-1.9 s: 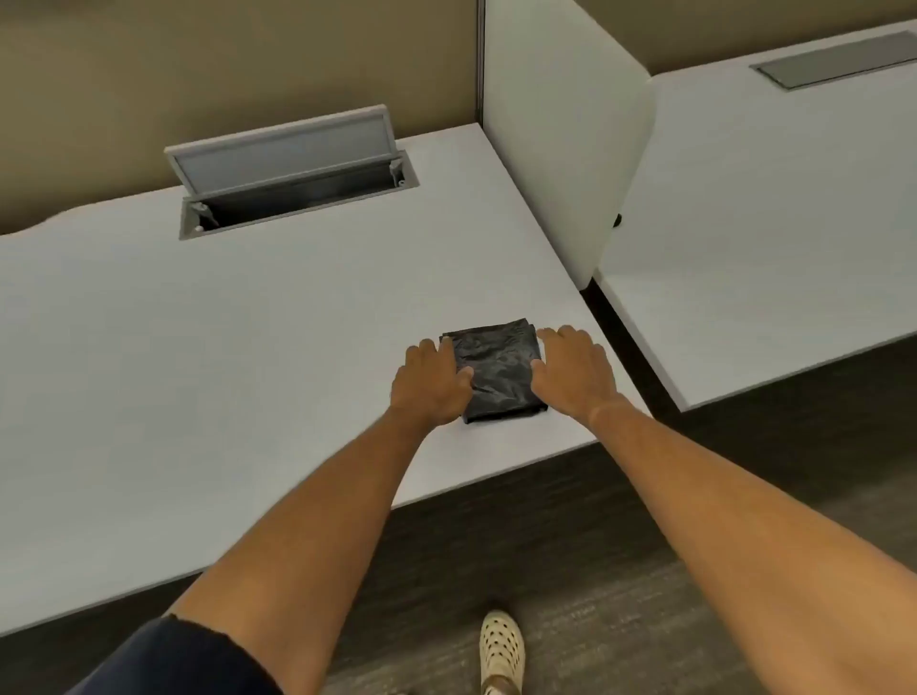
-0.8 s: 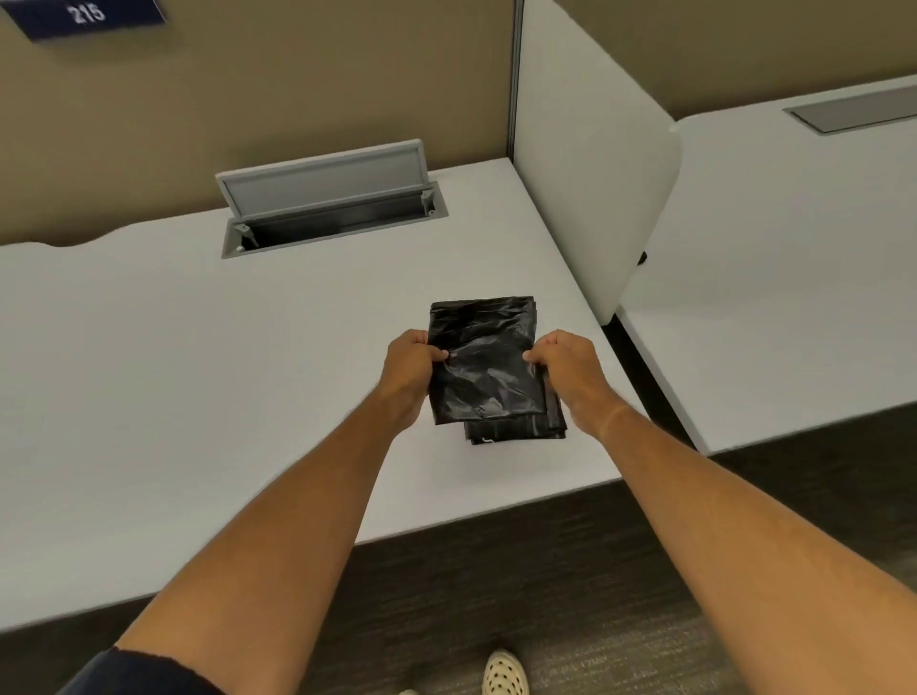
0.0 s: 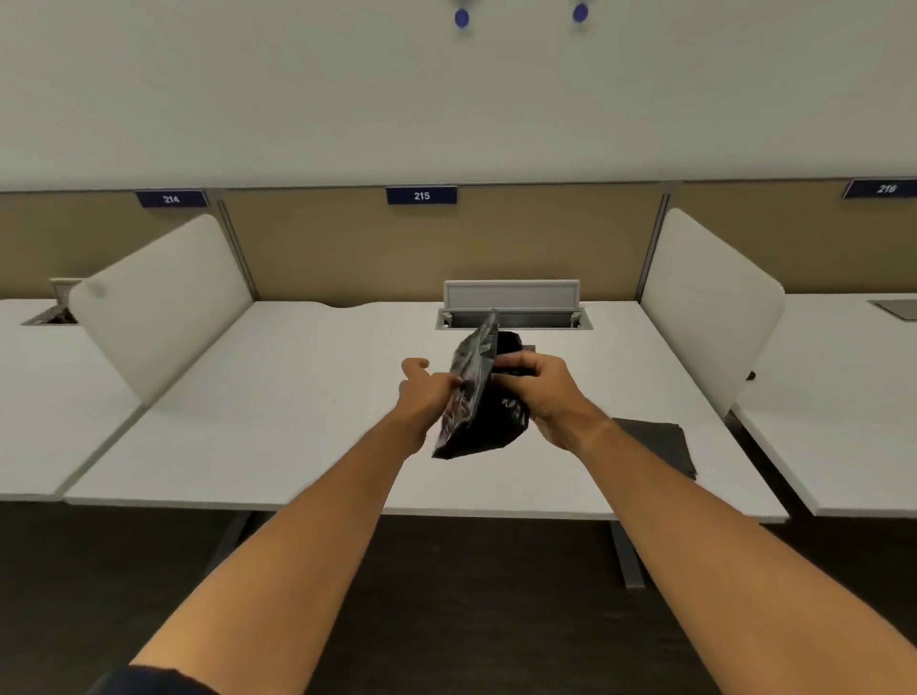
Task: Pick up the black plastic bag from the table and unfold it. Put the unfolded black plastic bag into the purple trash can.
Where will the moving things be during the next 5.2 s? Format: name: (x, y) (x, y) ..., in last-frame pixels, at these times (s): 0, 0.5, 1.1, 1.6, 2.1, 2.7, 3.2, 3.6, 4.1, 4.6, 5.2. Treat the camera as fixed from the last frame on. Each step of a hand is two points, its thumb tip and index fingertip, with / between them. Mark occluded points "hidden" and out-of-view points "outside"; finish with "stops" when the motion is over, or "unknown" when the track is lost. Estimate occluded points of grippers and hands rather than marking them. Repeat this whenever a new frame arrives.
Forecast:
black plastic bag: (481, 397) (458, 411) (471, 462) (495, 432) (395, 530) (288, 590) outside outside outside outside outside
left hand: (451, 382)/(441, 372) (383, 397)/(380, 393) (504, 377)/(491, 378) (385, 405)/(381, 415) (418, 457)/(410, 471) (288, 509)/(281, 519) (191, 679)/(187, 694) outside outside outside outside
right hand: (486, 380)/(485, 366) (535, 384)/(553, 359) (482, 402)/(476, 396) (557, 353)/(551, 364) (418, 445)/(427, 407) (284, 536)/(287, 539) (213, 666)/(210, 676) outside/(187, 686) (189, 692)/(178, 686) (267, 686)/(252, 688) (206, 693)/outside

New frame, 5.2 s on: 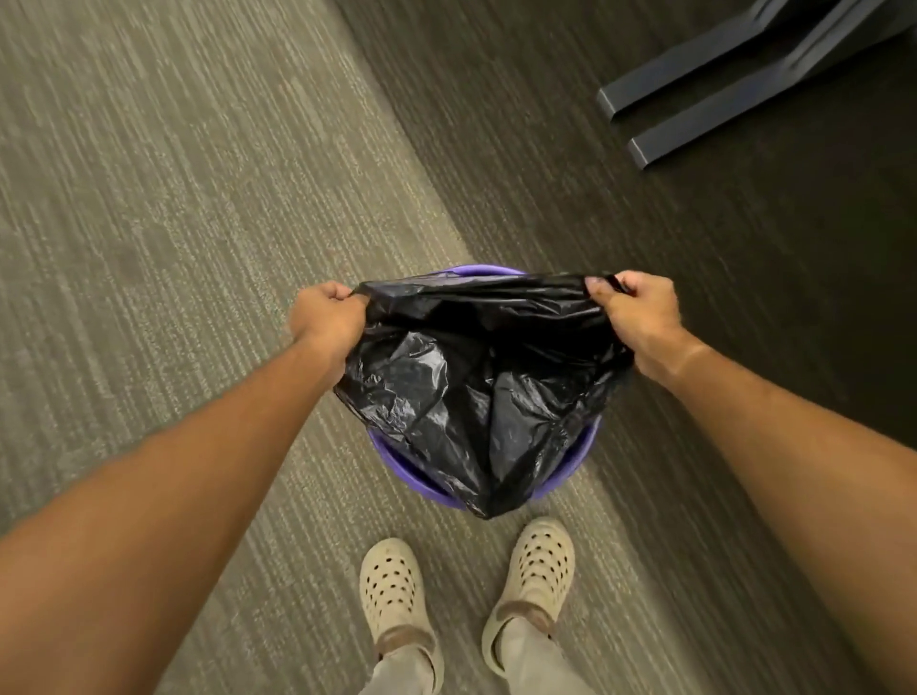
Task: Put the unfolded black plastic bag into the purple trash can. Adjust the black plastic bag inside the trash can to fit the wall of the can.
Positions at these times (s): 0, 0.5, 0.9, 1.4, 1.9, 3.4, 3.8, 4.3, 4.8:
black plastic bag: (484, 380) (475, 358) (472, 363) (481, 381) (484, 376) (481, 383) (480, 386) (475, 387) (503, 379)
left hand: (359, 296)/(360, 302) (388, 294)/(368, 314) (384, 333)/(368, 339) (367, 420)/(366, 406) (375, 465)/(377, 446) (356, 397)/(376, 394) (341, 349)/(353, 352) (372, 350)/(371, 368) (382, 348)/(382, 367)
right hand: (587, 279)/(592, 304) (556, 288)/(579, 299) (575, 331)/(568, 338) (603, 402)/(607, 385) (588, 466)/(583, 445) (618, 399)/(571, 418) (621, 315)/(595, 334) (512, 349)/(505, 339) (441, 406)/(460, 385)

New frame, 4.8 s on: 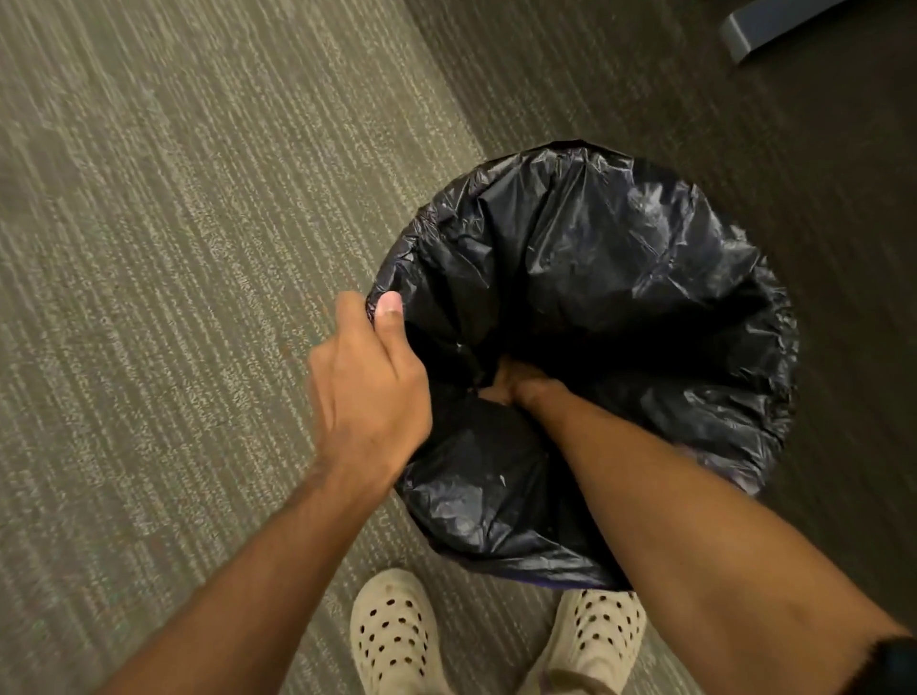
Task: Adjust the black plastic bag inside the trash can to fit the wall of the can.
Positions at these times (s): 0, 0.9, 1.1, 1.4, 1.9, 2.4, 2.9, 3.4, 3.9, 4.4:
black plastic bag: (573, 351) (571, 353) (577, 351) (577, 382) (576, 347) (576, 352) (557, 358) (562, 357) (562, 361) (573, 367)
purple trash can: (573, 365) (580, 367) (587, 363) (585, 371) (586, 358) (592, 363) (589, 373) stops
left hand: (387, 291)/(385, 328) (385, 291)/(378, 324) (385, 291)/(378, 320) (383, 294)/(380, 325) (385, 291)/(379, 313) (387, 293)/(382, 320) (364, 300)/(346, 298) (361, 295)/(355, 301) (354, 427)/(423, 429) (348, 430)/(373, 434)
right hand: (465, 391)/(488, 361) (497, 411)/(508, 379) (531, 424)/(541, 388) (527, 346)/(518, 352) (457, 327)/(460, 336) (566, 433)/(575, 400) (817, 268)/(748, 299) (828, 277)/(726, 311) (821, 424)/(726, 435) (839, 450)/(777, 456)

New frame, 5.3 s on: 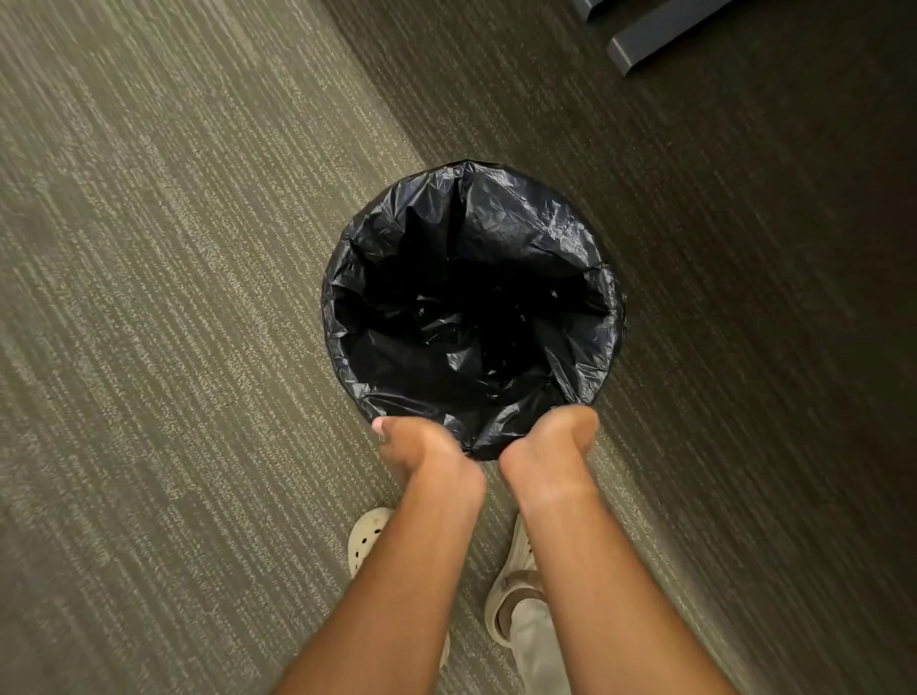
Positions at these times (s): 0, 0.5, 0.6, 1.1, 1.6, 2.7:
black plastic bag: (473, 312) (473, 312) (473, 314) (474, 322) (475, 323) (691, 114)
purple trash can: (473, 315) (473, 315) (473, 315) (473, 315) (473, 315) (699, 109)
left hand: (380, 424)/(395, 445) (355, 430)/(376, 426) (303, 373)/(299, 373) (382, 190)/(376, 208) (349, 217)/(323, 214) (571, 53)/(568, 41)
right hand: (560, 415)/(546, 426) (615, 408)/(597, 414) (677, 339)/(662, 348) (514, 157)/(530, 177) (608, 210)/(628, 209) (801, 175)/(834, 163)

